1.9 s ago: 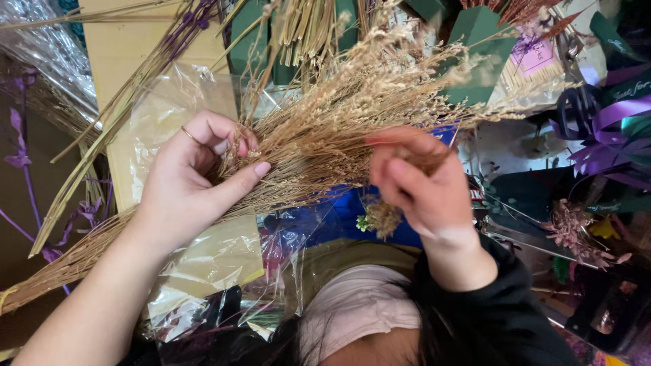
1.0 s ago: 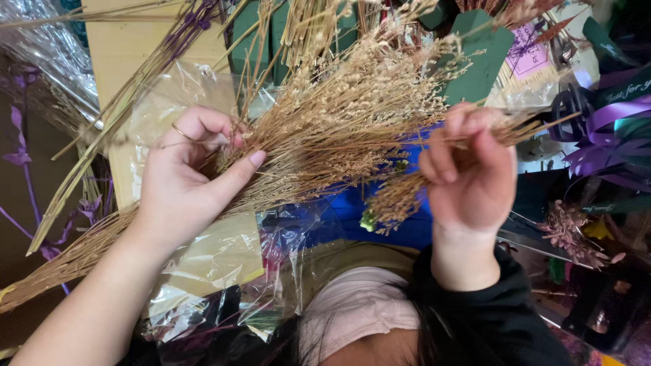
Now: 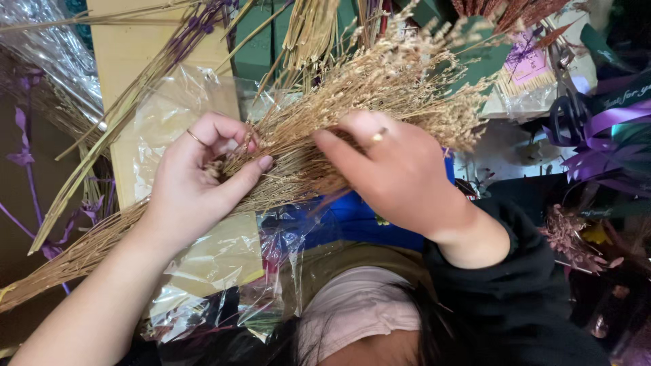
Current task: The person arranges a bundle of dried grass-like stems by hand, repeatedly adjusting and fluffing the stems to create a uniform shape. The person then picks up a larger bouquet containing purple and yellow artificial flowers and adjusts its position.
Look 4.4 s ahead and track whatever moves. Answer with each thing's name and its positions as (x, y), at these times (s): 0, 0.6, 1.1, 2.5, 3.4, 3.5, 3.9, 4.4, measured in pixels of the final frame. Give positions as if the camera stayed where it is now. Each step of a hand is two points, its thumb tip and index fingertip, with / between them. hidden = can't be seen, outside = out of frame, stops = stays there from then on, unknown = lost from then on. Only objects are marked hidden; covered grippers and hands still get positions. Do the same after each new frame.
small bunch of dried grass sprigs: (397, 158) (390, 142) (414, 102) (386, 143) (372, 139) (374, 139) (380, 108) (558, 162)
left hand: (265, 166)/(246, 145) (269, 167)/(252, 147) (260, 160)/(244, 136) (254, 157)/(238, 133) (255, 155)/(236, 132) (255, 156)/(237, 132) (261, 160)/(246, 137) (270, 175)/(250, 123)
right hand: (344, 162)/(321, 133) (318, 147)/(317, 133) (412, 67)/(418, 69) (324, 169)/(291, 148) (303, 157)/(279, 148) (299, 159)/(280, 148) (352, 104)/(363, 100) outside/(619, 182)

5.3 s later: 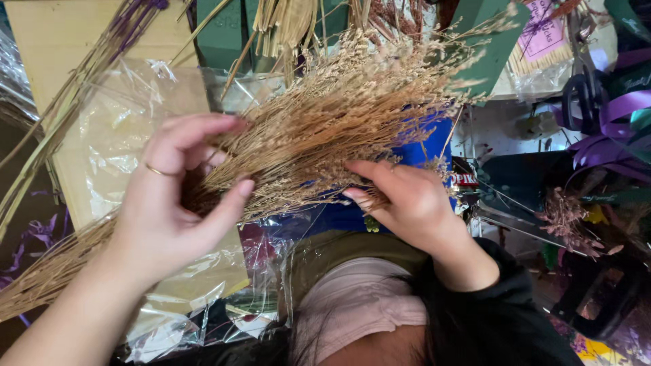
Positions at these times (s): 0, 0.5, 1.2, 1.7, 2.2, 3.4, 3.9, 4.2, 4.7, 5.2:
large bundle of dried tan grass: (270, 158) (253, 162) (232, 160) (239, 154) (242, 149) (234, 136) (228, 151) (231, 150) (242, 143) (235, 140)
small bunch of dried grass sprigs: (412, 183) (432, 182) (442, 212) (428, 224) (382, 195) (411, 154) (404, 145) (446, 142) (404, 150) (405, 139)
left hand: (249, 188)/(226, 123) (241, 232)/(234, 223) (249, 226)/(235, 194) (224, 157)/(210, 157) (230, 152)/(212, 140) (136, 130)/(104, 108) (131, 131)/(98, 109) (143, 134)/(115, 112) (234, 195)/(212, 160) (209, 151)/(193, 139)
right hand: (350, 197)/(353, 167) (370, 182)/(376, 176) (397, 204)/(395, 201) (371, 221)/(374, 206) (305, 203)/(303, 144) (333, 188)/(323, 123) (320, 159)/(338, 51) (374, 148)/(386, 100) (324, 173)/(326, 127) (334, 158)/(327, 84)

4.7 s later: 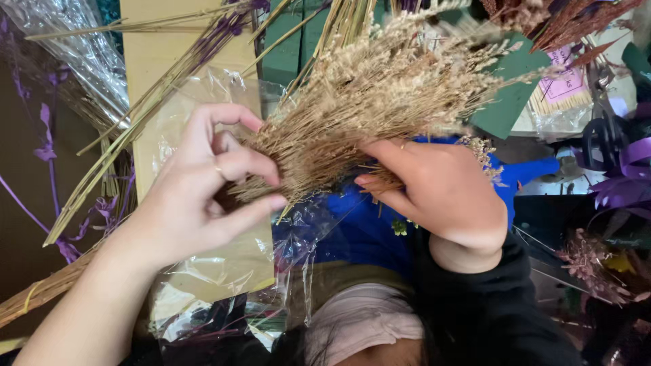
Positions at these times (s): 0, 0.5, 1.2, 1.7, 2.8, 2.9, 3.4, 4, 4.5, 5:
large bundle of dried tan grass: (290, 155) (283, 151) (279, 149) (288, 143) (266, 137) stops
small bunch of dried grass sprigs: (437, 173) (439, 162) (441, 168) (449, 184) (449, 172) (455, 170) (479, 163) (425, 165) (430, 174) (429, 174)
left hand: (278, 200)/(263, 167) (260, 160)/(248, 148) (237, 143)/(222, 136) (242, 160)/(257, 148) (214, 133)/(225, 126) (211, 130)/(220, 126) (208, 125)/(217, 129) (210, 126)/(218, 110) (186, 108)/(199, 97) (212, 142)/(212, 137)
right hand: (359, 188)/(365, 147) (369, 175)/(371, 108) (358, 176)/(362, 140) (363, 199)/(358, 151) (362, 172)/(380, 147) (369, 163)/(388, 146) (406, 148)/(425, 103) (333, 167)/(339, 106) (346, 179)/(358, 151) (345, 183)/(355, 144)

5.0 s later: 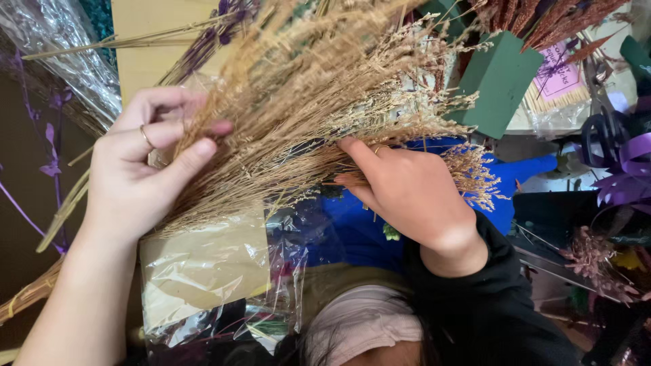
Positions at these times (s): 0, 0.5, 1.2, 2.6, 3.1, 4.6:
large bundle of dried tan grass: (259, 137) (280, 153) (294, 148) (287, 146) (287, 144) (298, 148)
small bunch of dried grass sprigs: (422, 173) (450, 161) (438, 176) (569, 181) (487, 190) (626, 111)
left hand: (206, 147)/(207, 142) (239, 203)/(244, 151) (260, 185)/(249, 168) (250, 163)/(238, 150) (247, 161)/(235, 146) (271, 169)/(273, 160)
right hand: (340, 184)/(348, 145) (401, 166)/(397, 124) (413, 167)/(404, 106) (498, 167)/(504, 148) (428, 177)/(429, 158) (488, 110)/(497, 88)

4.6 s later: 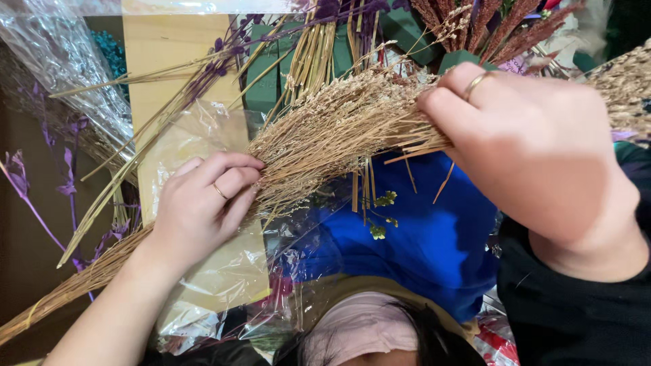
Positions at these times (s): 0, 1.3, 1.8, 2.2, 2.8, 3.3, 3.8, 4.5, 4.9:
large bundle of dried tan grass: (280, 166) (277, 177) (271, 187) (274, 184) (265, 183) stops
small bunch of dried grass sprigs: (539, 112) (446, 179) (399, 199) (396, 199) (386, 207) (414, 182) stops
left hand: (256, 186)/(256, 178) (266, 202)/(255, 190) (243, 192)/(246, 177) (256, 213)/(258, 200) (229, 196)/(233, 165) (214, 178)/(209, 165) (222, 218)/(226, 183) (141, 174)/(160, 143) (204, 196)/(206, 168)
right hand: (433, 119)/(435, 100) (384, 180)/(400, 158) (346, 216)/(350, 195) (342, 219)/(345, 198) (329, 224)/(326, 193) (352, 186)/(363, 150) stops

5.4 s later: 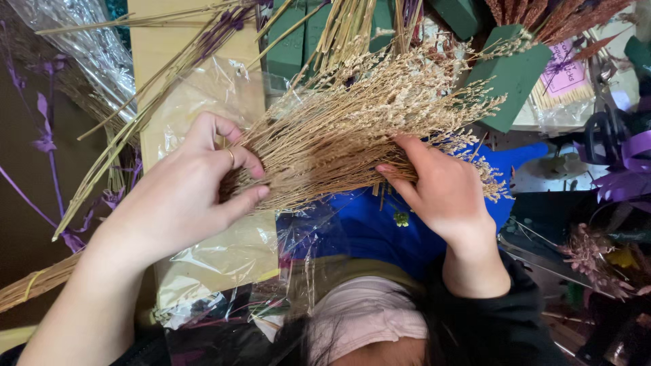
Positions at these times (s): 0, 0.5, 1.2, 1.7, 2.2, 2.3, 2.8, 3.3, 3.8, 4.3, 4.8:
small bunch of dried grass sprigs: (448, 175) (448, 174) (433, 182) (402, 203) (407, 202) (417, 199) (560, 211) (531, 210) (550, 186) (393, 127) (420, 96)
left hand: (259, 197)/(251, 179) (239, 178)/(238, 173) (248, 180)/(243, 172) (243, 166)/(236, 161) (244, 181)/(222, 144) (242, 174)/(219, 135) (252, 168)/(231, 133) (240, 142)/(225, 123) (248, 143)/(234, 125) (253, 146)/(243, 128) (249, 145)/(237, 127)
right hand: (381, 172)/(396, 136) (378, 170)/(391, 130) (386, 185)/(404, 123) (378, 209)/(362, 138) (381, 220)/(361, 148) (397, 218)/(381, 143) (522, 193)/(542, 147) (475, 189)/(490, 142) (448, 148)/(454, 116) (325, 160)/(321, 146) (365, 89)/(364, 70)

